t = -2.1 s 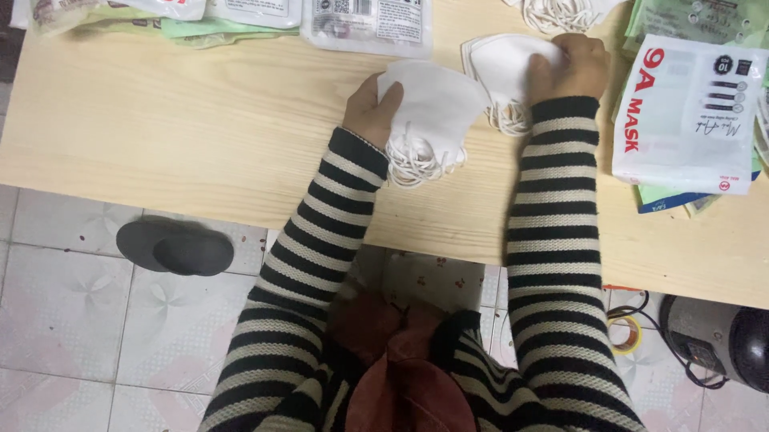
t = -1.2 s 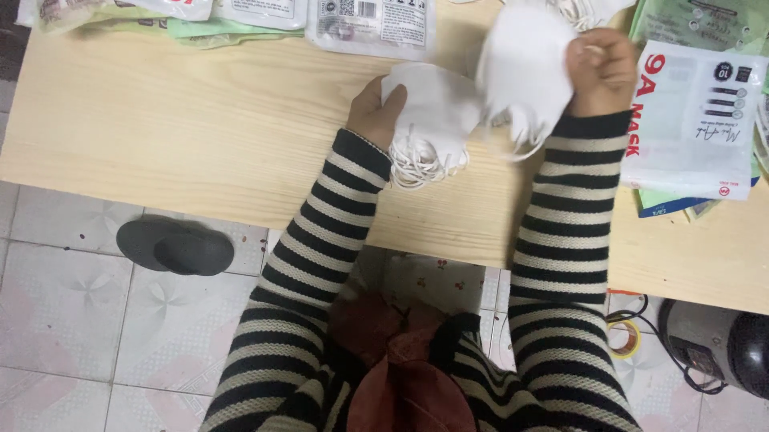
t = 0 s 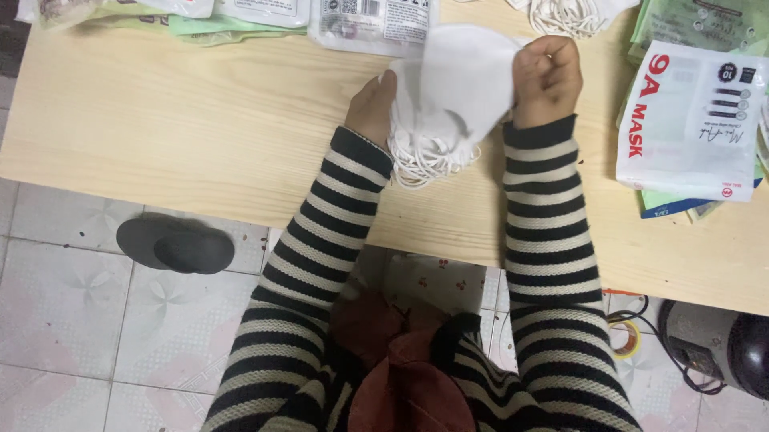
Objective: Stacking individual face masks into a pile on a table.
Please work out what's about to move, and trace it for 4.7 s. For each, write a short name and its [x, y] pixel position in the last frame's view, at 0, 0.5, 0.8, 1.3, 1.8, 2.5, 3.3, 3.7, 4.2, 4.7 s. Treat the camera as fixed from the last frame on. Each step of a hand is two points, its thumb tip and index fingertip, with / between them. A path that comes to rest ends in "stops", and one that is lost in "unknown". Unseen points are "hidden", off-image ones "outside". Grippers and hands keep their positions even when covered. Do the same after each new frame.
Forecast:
stack of white face masks: [423, 132] [437, 120] [440, 122] [441, 121] [435, 127] [443, 122] [444, 124] [440, 137] stops
small stack of white face masks: [507, 69] [507, 69] [507, 69] [507, 69] [507, 69] [507, 69] [559, 82] [477, 112] [497, 110] [536, 112]
white face mask: [469, 77] [446, 106] hidden hidden hidden hidden hidden hidden hidden hidden
white face mask: hidden hidden [512, 63] [535, 48] [436, 104] hidden hidden hidden hidden hidden
left hand: [386, 68]/[410, 93] [411, 93]/[406, 68] [409, 102]/[415, 63] [411, 100]/[426, 87] [409, 78]/[430, 85] [417, 94]/[415, 91] [408, 82]/[419, 96] [398, 71]/[415, 91] [398, 76]/[409, 103] [403, 78]/[404, 115]
right hand: [520, 52]/[526, 61] [511, 60]/[511, 66] [509, 71]/[562, 34] [554, 47]/[561, 45] [448, 97]/[457, 65] [511, 70]/[565, 22] [536, 68]/[557, 45] [473, 94]/[497, 78] [499, 73]/[513, 71] [538, 54]/[551, 49]

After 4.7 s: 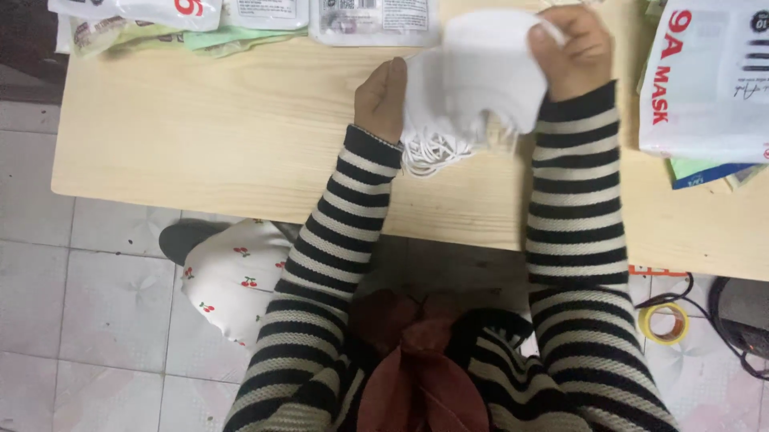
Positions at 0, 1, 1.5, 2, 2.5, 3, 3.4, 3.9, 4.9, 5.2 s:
stack of white face masks: [428, 110] [446, 114] [431, 74] [487, 45] [539, 3] outside stops
stack of white face masks: hidden hidden [397, 33] [383, 28] [418, 78] [397, 54] [417, 93] [436, 93] [437, 98] [439, 104]
small stack of white face masks: [495, 72] [455, 88] hidden hidden hidden hidden hidden hidden hidden hidden
white face mask: hidden hidden hidden hidden hidden [557, 4] [495, 80] [460, 86] [445, 92] hidden
left hand: [396, 64]/[400, 101] [408, 82]/[412, 59] [340, 10]/[358, 16] outside [394, 53]/[407, 37] [372, 36]/[387, 33] [401, 52]/[417, 48] [411, 58]/[431, 61] [404, 61]/[424, 61] [408, 74]/[422, 58]
right hand: [534, 25]/[547, 18] [491, 43]/[490, 48] [468, 8]/outside [485, 58]/[495, 14] [552, 14]/outside [571, 0]/outside [502, 67]/[488, 62] [464, 74]/[471, 69] [442, 87]/[452, 86] [441, 91]/[453, 93]

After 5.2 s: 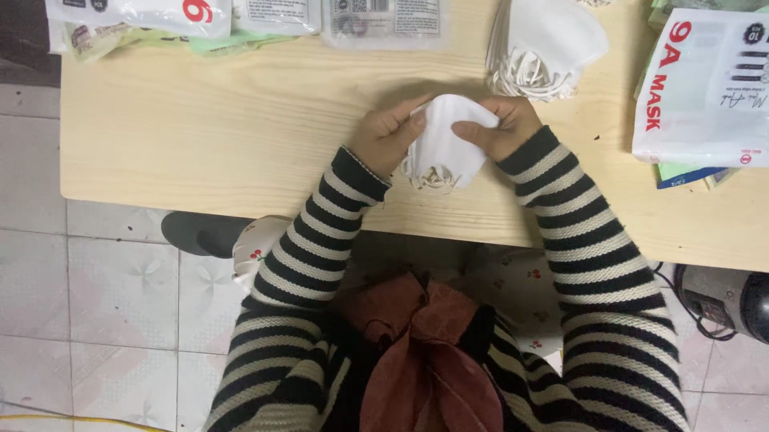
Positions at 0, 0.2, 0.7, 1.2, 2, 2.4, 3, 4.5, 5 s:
stack of white face masks: [447, 140] [444, 142] [446, 142] [444, 137] [416, 130] [439, 134] [442, 136] [418, 135] [413, 141]
white face mask: hidden hidden hidden [544, 31] [477, 116] [449, 130] hidden hidden hidden
white face mask: hidden hidden hidden hidden hidden hidden [547, 33] [470, 120] [458, 119]
left hand: [419, 113]/[432, 94] [408, 107]/[426, 94] [434, 120]/[444, 120] [419, 116]/[432, 104] [405, 105]/[417, 116] [411, 108]/[427, 103] [411, 110]/[426, 100] [408, 99]/[425, 92] [412, 105]/[429, 96]
right hand: [449, 127]/[460, 129] [453, 132]/[464, 132] [444, 130]/[457, 132] [549, 30]/outside [500, 92]/[510, 82] [462, 111]/[472, 107] [537, 52]/outside [494, 92]/[502, 86] [482, 91]/[488, 86]

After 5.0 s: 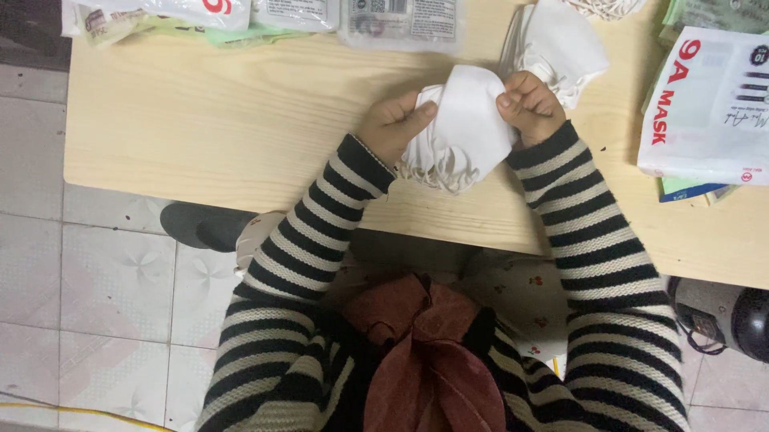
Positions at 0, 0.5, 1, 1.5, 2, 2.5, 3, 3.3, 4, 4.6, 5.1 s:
stack of white face masks: [430, 142] [437, 121] [452, 142] [432, 136] [453, 138] [461, 134] [455, 132] [441, 134] [440, 129] [457, 127] [455, 133]
white face mask: [473, 122] [512, 123] [471, 137] [495, 111] [470, 138] hidden hidden hidden hidden hidden hidden
white face mask: hidden hidden hidden hidden hidden [566, 46] [569, 40] [519, 79] [509, 78] [467, 118] hidden
left hand: [432, 106]/[448, 98] [420, 94]/[432, 101] [432, 102]/[452, 106] [430, 108]/[444, 100] [437, 103]/[451, 106] [428, 121]/[449, 96] [431, 115]/[443, 112] [433, 96]/[443, 102] [421, 93]/[400, 122] [433, 93]/[453, 105] [432, 107]/[437, 119]
right hand: [499, 96]/[505, 91] [539, 88]/[550, 79] [497, 101]/[505, 98] [533, 82]/[543, 81] [486, 106]/[491, 104] [571, 56]/[618, 24] [601, 38]/[607, 37] [555, 65]/[575, 50] [558, 61]/[559, 65] [503, 90]/[505, 96] [576, 46]/[593, 46]

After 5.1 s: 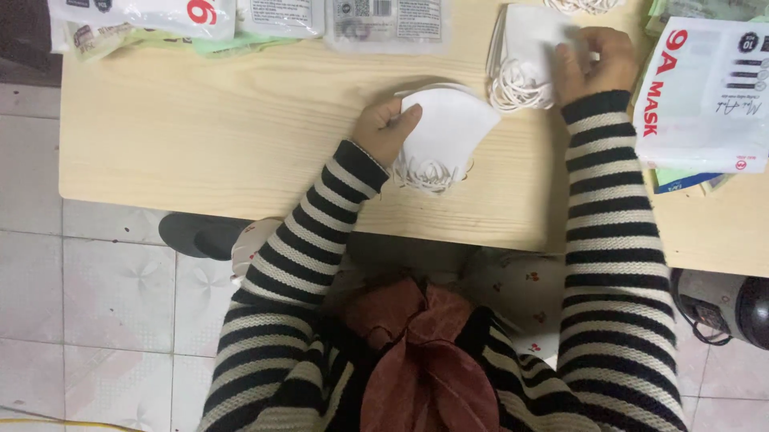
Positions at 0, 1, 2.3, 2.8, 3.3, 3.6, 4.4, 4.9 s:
white face mask: hidden [555, 44] [546, 53] [546, 52] [511, 105] [459, 120] hidden hidden
left hand: [418, 107]/[424, 120] [402, 94]/[415, 94] [403, 94]/[420, 87] [403, 95]/[417, 100] [401, 93]/[415, 97] [408, 97]/[426, 100] stops
right hand: [559, 40]/[577, 40] [596, 32]/[607, 17] [549, 70]/[599, 32] [587, 38]/[598, 40] [528, 82]/[531, 75] [483, 95]/[493, 96] [545, 77]/[591, 37] [539, 80]/[592, 31]

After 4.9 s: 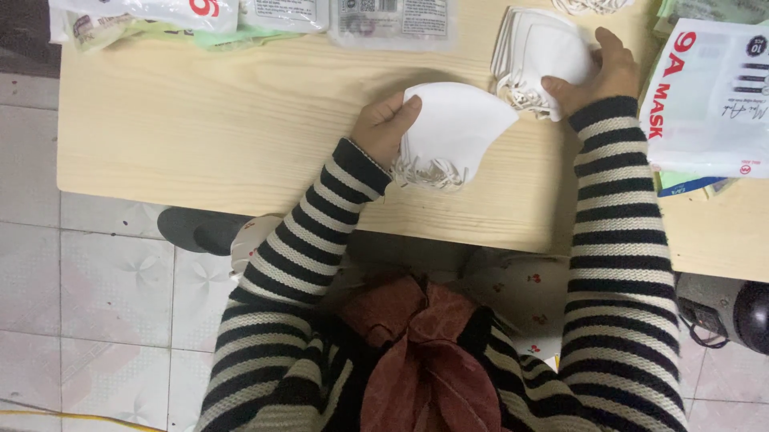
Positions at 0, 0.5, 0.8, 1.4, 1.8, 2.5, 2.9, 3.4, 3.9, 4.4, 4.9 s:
stack of white face masks: [541, 60] [541, 60] [541, 60] [541, 60] [541, 60] [541, 60] [541, 60] [541, 60] [541, 60] [541, 60] [558, 58]
stack of white face masks: [452, 132] [441, 127] [435, 134] [450, 134] [449, 136] [448, 136] [446, 136] [428, 143] [451, 135] [447, 137] [445, 136]
white face mask: [555, 55] [550, 77] [471, 120] hidden hidden hidden hidden hidden hidden hidden hidden
white face mask: hidden hidden hidden hidden [547, 50] [546, 50] [551, 52] [485, 116] [460, 126] hidden hidden
left hand: [418, 100]/[435, 100] [413, 98]/[425, 106] [418, 99]/[424, 108] [421, 106]/[435, 100] [420, 107]/[437, 99] [421, 107]/[436, 102] [421, 105]/[431, 112] [420, 104]/[429, 107] [420, 107]/[436, 104] [416, 112]/[425, 109] [413, 121]/[427, 109]
right hand: [546, 80]/[601, 32] [584, 52]/[598, 48] [493, 96]/[498, 91] [523, 68]/[522, 71] [547, 72]/[599, 31] [572, 66]/[596, 35] [598, 45]/[603, 44] [519, 86]/[532, 86] [526, 67]/[532, 67] [540, 69]/[601, 20] [598, 38]/[616, 29]

